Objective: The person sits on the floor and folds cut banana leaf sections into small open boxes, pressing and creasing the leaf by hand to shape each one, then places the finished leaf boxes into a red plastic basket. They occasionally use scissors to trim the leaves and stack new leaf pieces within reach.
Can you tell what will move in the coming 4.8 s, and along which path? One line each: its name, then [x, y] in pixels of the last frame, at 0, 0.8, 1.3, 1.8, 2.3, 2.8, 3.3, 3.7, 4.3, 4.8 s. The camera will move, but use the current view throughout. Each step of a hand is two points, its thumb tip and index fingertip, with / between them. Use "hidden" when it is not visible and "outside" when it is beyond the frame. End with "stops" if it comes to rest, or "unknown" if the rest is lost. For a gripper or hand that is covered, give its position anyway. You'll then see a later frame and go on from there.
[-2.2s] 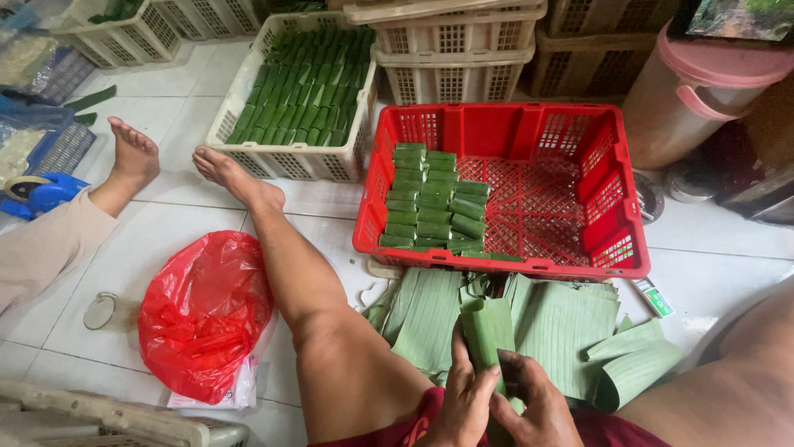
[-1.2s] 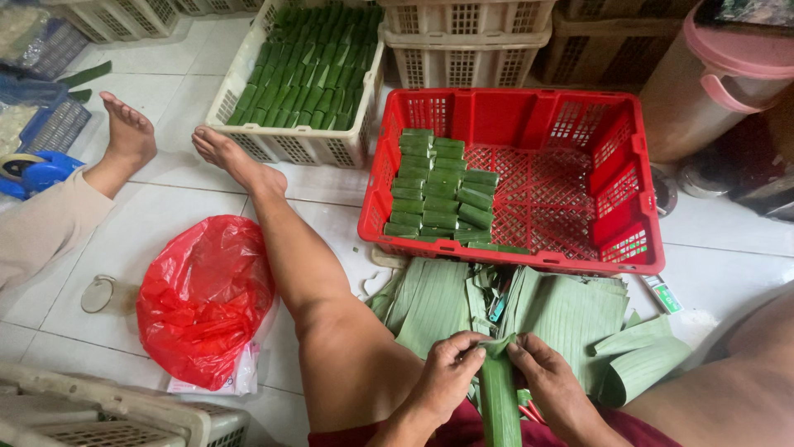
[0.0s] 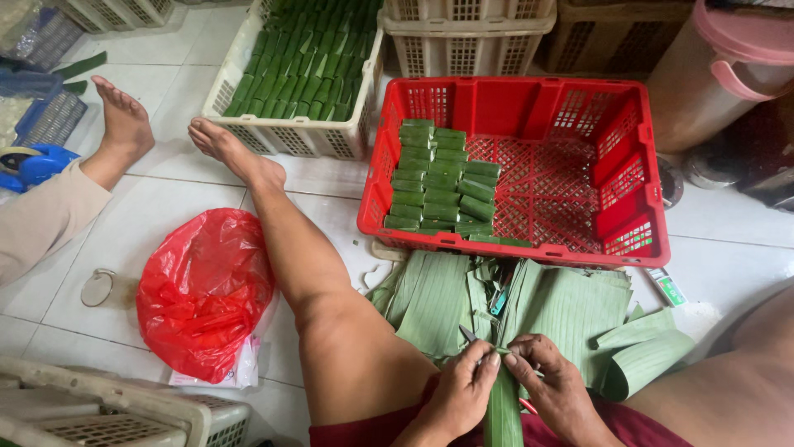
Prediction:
rolled banana leaf wrapper: [502, 401] [435, 387] [432, 384] [455, 395] [468, 428] [478, 443] [470, 427] [511, 350] [519, 404] [506, 439]
small teal stapler: [499, 299] [503, 297] [506, 296] [542, 367] [523, 415] [520, 422] [542, 387] [565, 397] [567, 382] [556, 398]
left hand: [499, 356]/[498, 359] [420, 336]/[440, 350] [419, 334]/[437, 344] [456, 340]/[468, 352] [490, 374]/[487, 378] [502, 396]/[495, 398] [488, 374]/[498, 377] [494, 369]/[502, 324] [516, 376]/[515, 366] [493, 397]/[500, 388]
right hand: [510, 360]/[511, 354] [499, 314]/[492, 302] [520, 292]/[522, 272] [538, 387]/[525, 367] [506, 431]/[504, 377] [507, 438]/[509, 397] [523, 393]/[522, 353] [535, 400]/[540, 364] [542, 379]/[542, 371] [517, 411]/[513, 391]

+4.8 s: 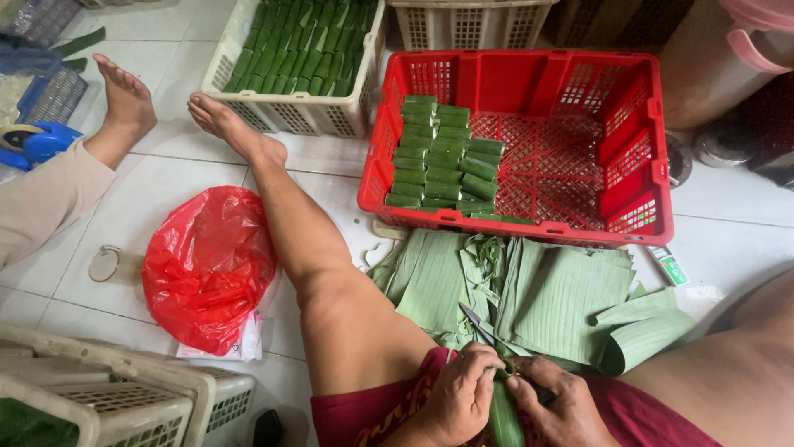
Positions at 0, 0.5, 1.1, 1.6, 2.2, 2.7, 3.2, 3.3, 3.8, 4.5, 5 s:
rolled banana leaf wrapper: [504, 412] [510, 417] [509, 393] [483, 405] [487, 410] [483, 412] [468, 389] [424, 357] hidden hidden hidden
small teal stapler: [554, 374] [544, 389] [555, 386] [524, 401] [518, 399] [517, 400] [520, 387] [527, 385] [522, 372] [520, 343] [518, 324]
left hand: [492, 373]/[498, 363] [507, 391]/[495, 364] [490, 355]/[505, 359] [488, 364]/[489, 366] [497, 376]/[497, 376] [493, 373]/[495, 375] [472, 344]/[476, 350] [410, 322]/[422, 327] [285, 291]/[302, 269] [438, 268]/[426, 263] [436, 253]/[420, 248]
right hand: [515, 386]/[512, 367] [518, 385]/[516, 374] [533, 356]/[527, 360] [506, 413]/[509, 360] [508, 415]/[515, 374] [506, 417]/[514, 383] [506, 400]/[510, 365] [509, 391]/[516, 356] [507, 381]/[511, 348] [532, 342]/[527, 321] [501, 314]/[501, 321]

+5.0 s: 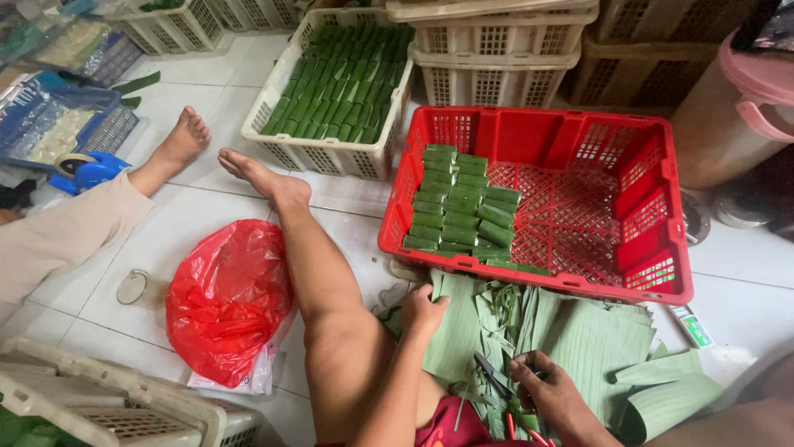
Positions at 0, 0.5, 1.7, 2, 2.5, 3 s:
small teal stapler: [532, 376] [548, 361] hidden hidden [557, 262] hidden
flat banana leaf sheet: [453, 325] [502, 337] [437, 321] [477, 330] [492, 341] [514, 373]
small green leaf roll: [495, 233] [495, 233] [495, 233] [505, 252] [521, 257] [508, 351]
left hand: [449, 296]/[433, 290] [478, 308]/[491, 299] [425, 307]/[426, 288] [474, 336]/[479, 313] [479, 326]/[496, 317] [505, 333]/[512, 329]
right hand: [514, 364]/[514, 372] [511, 354]/[514, 334] [527, 280]/[539, 257] [510, 269]/[516, 250] [529, 279]/[534, 261] [546, 377]/[525, 346]

